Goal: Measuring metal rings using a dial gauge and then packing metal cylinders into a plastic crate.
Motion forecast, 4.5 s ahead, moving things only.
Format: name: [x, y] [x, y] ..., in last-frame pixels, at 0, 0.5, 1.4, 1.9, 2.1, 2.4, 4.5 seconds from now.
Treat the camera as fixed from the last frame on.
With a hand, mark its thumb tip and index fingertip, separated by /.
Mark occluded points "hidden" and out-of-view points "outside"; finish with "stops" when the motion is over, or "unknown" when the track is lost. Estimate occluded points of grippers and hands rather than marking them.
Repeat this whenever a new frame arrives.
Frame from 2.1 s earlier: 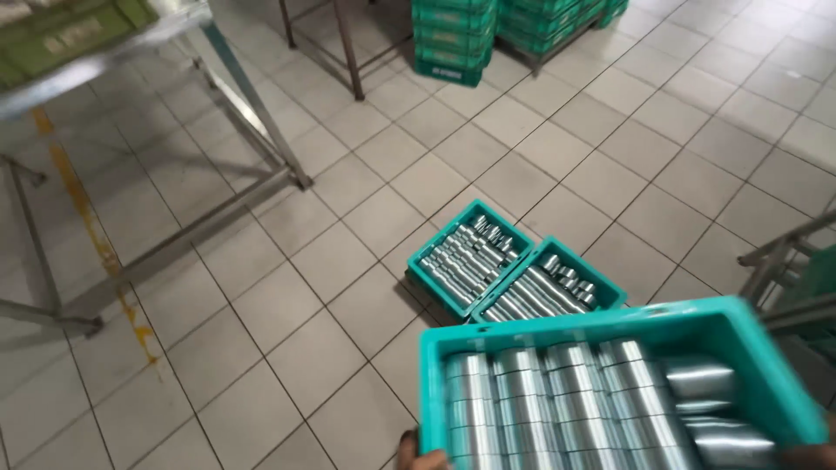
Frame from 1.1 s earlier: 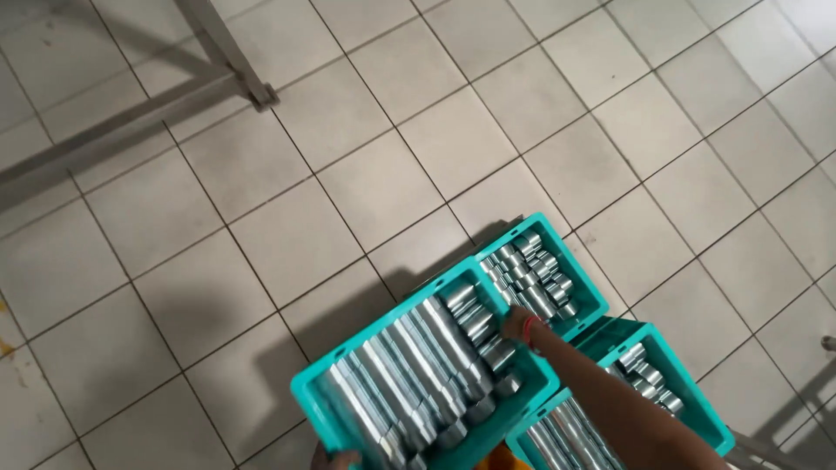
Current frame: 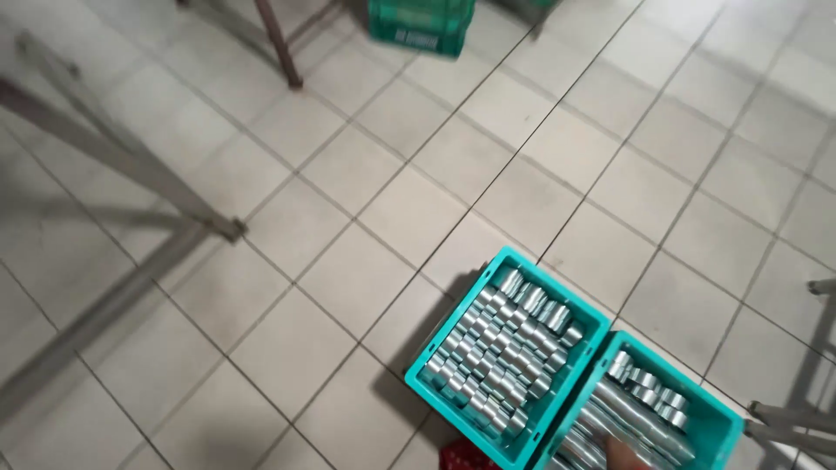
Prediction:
teal crate filled with metal rings: hidden outside outside outside outside outside [471, 353]

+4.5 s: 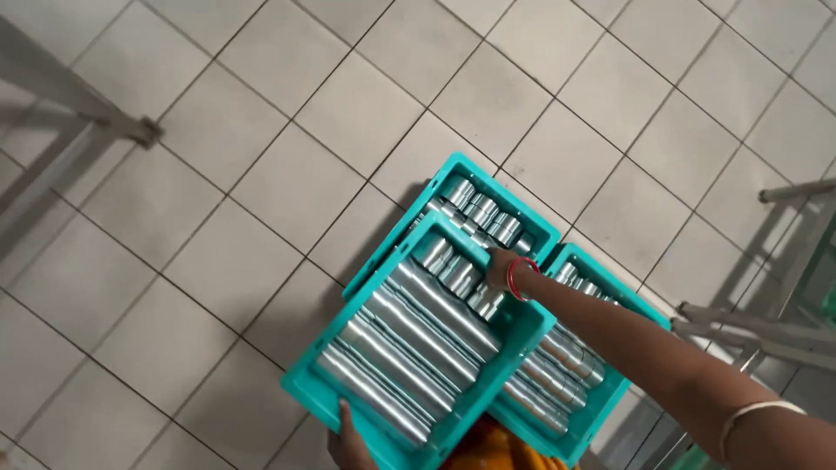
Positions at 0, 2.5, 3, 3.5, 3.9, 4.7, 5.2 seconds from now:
teal crate filled with metal rings: [418, 346] hidden hidden hidden [606, 385] stops
right hand: [499, 299]/[505, 279] outside outside outside outside outside outside

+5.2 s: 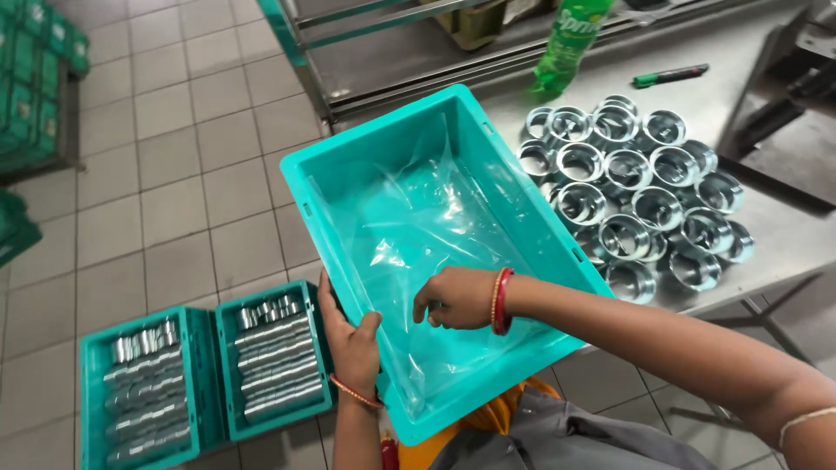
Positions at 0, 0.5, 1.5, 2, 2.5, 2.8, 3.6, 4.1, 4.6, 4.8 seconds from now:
teal crate with clear plastic liner: [447, 261] [443, 257] [442, 265] [420, 260] [415, 253] [427, 246] [458, 227] [444, 235] [446, 232] [461, 233]
stack of shiny metal rings: [630, 282] [630, 282] [630, 282] [643, 279] [645, 269] [650, 280] [455, 306] [456, 318] [456, 332] [463, 336]
stack of shiny metal rings: hidden hidden hidden hidden hidden hidden hidden hidden [604, 211] [654, 211]
left hand: [375, 317]/[329, 266] [371, 309]/[324, 260] [419, 285]/[410, 225] [382, 353]/[342, 318] [391, 350]/[341, 313] [412, 333]/[358, 297] [418, 299]/[368, 279] [473, 338]/[459, 312] stops
right hand: [432, 321]/[419, 321] [413, 303]/[400, 308] [589, 241]/[576, 229] [627, 321]/[632, 271] [640, 309]/[627, 254] [640, 312]/[626, 274] [473, 315]/[466, 303] [575, 242]/[552, 227] [593, 246]/[585, 213] [654, 236]/[661, 197]

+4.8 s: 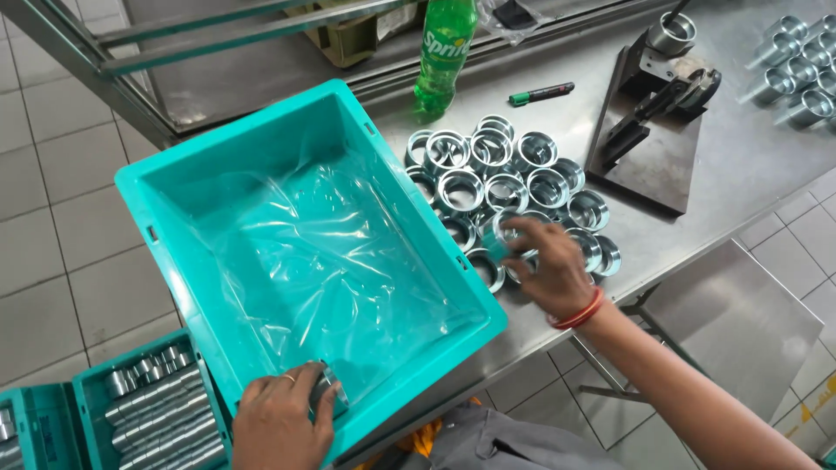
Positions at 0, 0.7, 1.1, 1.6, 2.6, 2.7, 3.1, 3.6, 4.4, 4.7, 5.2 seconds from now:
stack of shiny metal rings: [327, 389] [332, 390] [302, 385] [284, 385] [302, 386] [300, 386] [294, 386] [281, 395] [296, 386] stops
stack of shiny metal rings: [503, 238] [521, 222] [367, 307] [351, 354] [356, 360] [355, 357] [348, 358] [325, 369] [331, 359] [336, 357] [327, 360]
stack of shiny metal rings: hidden hidden hidden hidden [457, 173] [455, 176] [476, 203] [385, 333] [385, 330] [389, 326] [379, 330]
stack of shiny metal rings: hidden hidden hidden hidden hidden hidden hidden [553, 267] [565, 247] [562, 269] [434, 286]
left hand: [333, 386]/[319, 364] [327, 379]/[324, 369] [303, 389]/[305, 352] [380, 447]/[348, 348] [381, 424]/[354, 354] [374, 433]/[356, 355] [366, 437]/[351, 354] [369, 433]/[347, 352] [415, 401]/[398, 312] [415, 391]/[401, 308] [429, 397]/[396, 309]
right hand: [507, 261]/[506, 225] [524, 247]/[513, 189] [385, 343]/[383, 253] [386, 346]/[366, 323] [456, 200]/[442, 158] [456, 208]/[433, 160] [472, 229]/[473, 155] [396, 319]/[399, 287] [545, 297]/[553, 241] [554, 299]/[555, 243] [437, 326]/[435, 237]

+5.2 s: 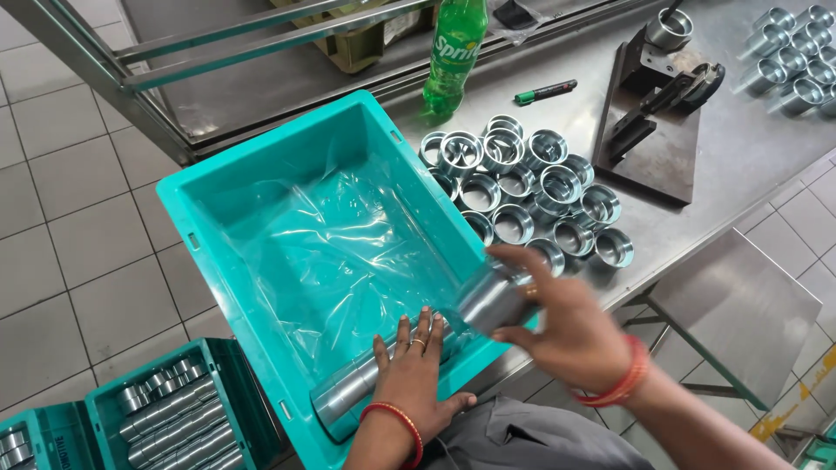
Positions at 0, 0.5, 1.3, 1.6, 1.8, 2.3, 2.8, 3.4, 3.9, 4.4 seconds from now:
stack of shiny metal rings: [374, 372] [375, 372] [393, 368] stops
stack of shiny metal rings: [496, 298] [449, 311] [476, 303] stops
stack of shiny metal rings: hidden [556, 185] [565, 188] [593, 193] [610, 194] [598, 190] [327, 320] [322, 346] stops
stack of shiny metal rings: hidden hidden hidden hidden hidden hidden hidden hidden [510, 163] [553, 243]
left hand: [474, 405]/[434, 317] [470, 399]/[452, 316] [463, 405]/[442, 326] [487, 398]/[452, 307] [485, 384]/[478, 306] [479, 380]/[483, 325] [478, 374]/[483, 332] [478, 388]/[483, 337] [491, 385]/[487, 329] [496, 382]/[478, 324]
right hand: [494, 336]/[491, 248] [465, 318]/[454, 272] [548, 221]/[544, 179] [583, 216]/[585, 176] [597, 214]/[602, 174] [584, 217]/[599, 159] [344, 323]/[329, 282] [403, 215]/[389, 200] [512, 186]/[495, 156] [556, 268]/[527, 217]

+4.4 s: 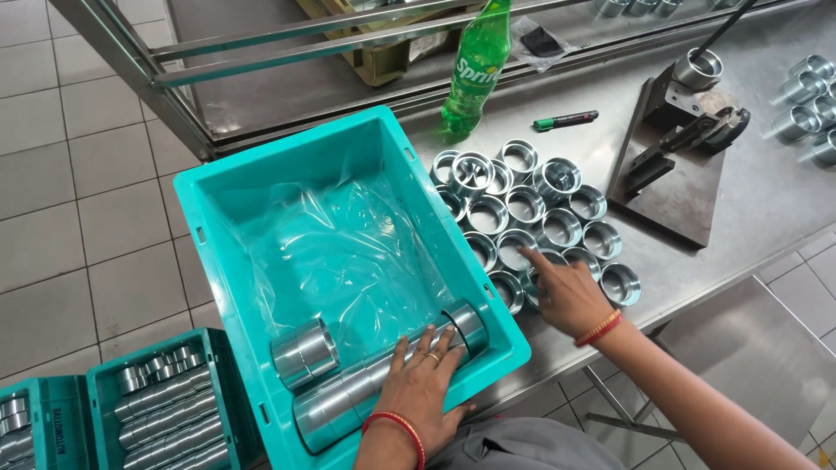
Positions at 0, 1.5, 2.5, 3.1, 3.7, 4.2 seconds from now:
stack of shiny metal rings: [543, 274] [362, 330] [362, 335] [360, 335] [351, 340] [357, 337]
stack of shiny metal rings: hidden hidden [591, 261] [502, 266] [397, 318] [398, 317]
left hand: [470, 412]/[459, 350] [328, 383]/[330, 325] [355, 359]/[354, 313] [362, 362]/[353, 315] stops
right hand: [545, 300]/[520, 246] [406, 332]/[384, 309] [570, 281]/[581, 227] [499, 309]/[507, 215] [433, 293]/[409, 278] [524, 250]/[507, 242]

